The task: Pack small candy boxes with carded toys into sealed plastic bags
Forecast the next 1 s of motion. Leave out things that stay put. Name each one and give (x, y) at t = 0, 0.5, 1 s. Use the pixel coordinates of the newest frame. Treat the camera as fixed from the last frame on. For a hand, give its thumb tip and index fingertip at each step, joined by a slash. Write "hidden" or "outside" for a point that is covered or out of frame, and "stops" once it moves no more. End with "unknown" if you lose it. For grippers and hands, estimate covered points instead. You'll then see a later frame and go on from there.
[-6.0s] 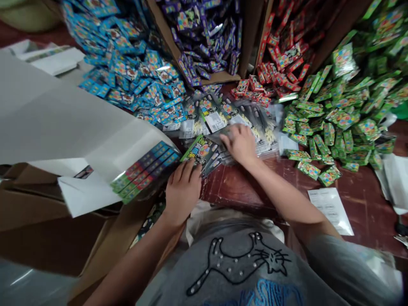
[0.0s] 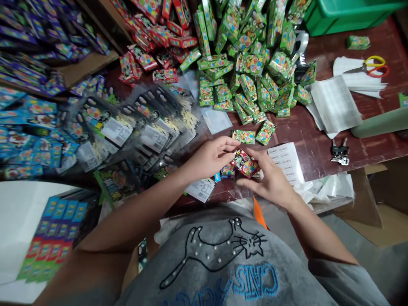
blue candy box: (217, 176) (213, 164) (223, 172)
left hand: (236, 157)/(241, 147) (216, 165)/(219, 150) (231, 177)/(236, 147)
right hand: (240, 183)/(244, 148) (240, 165)/(239, 148) (241, 177)/(242, 148)

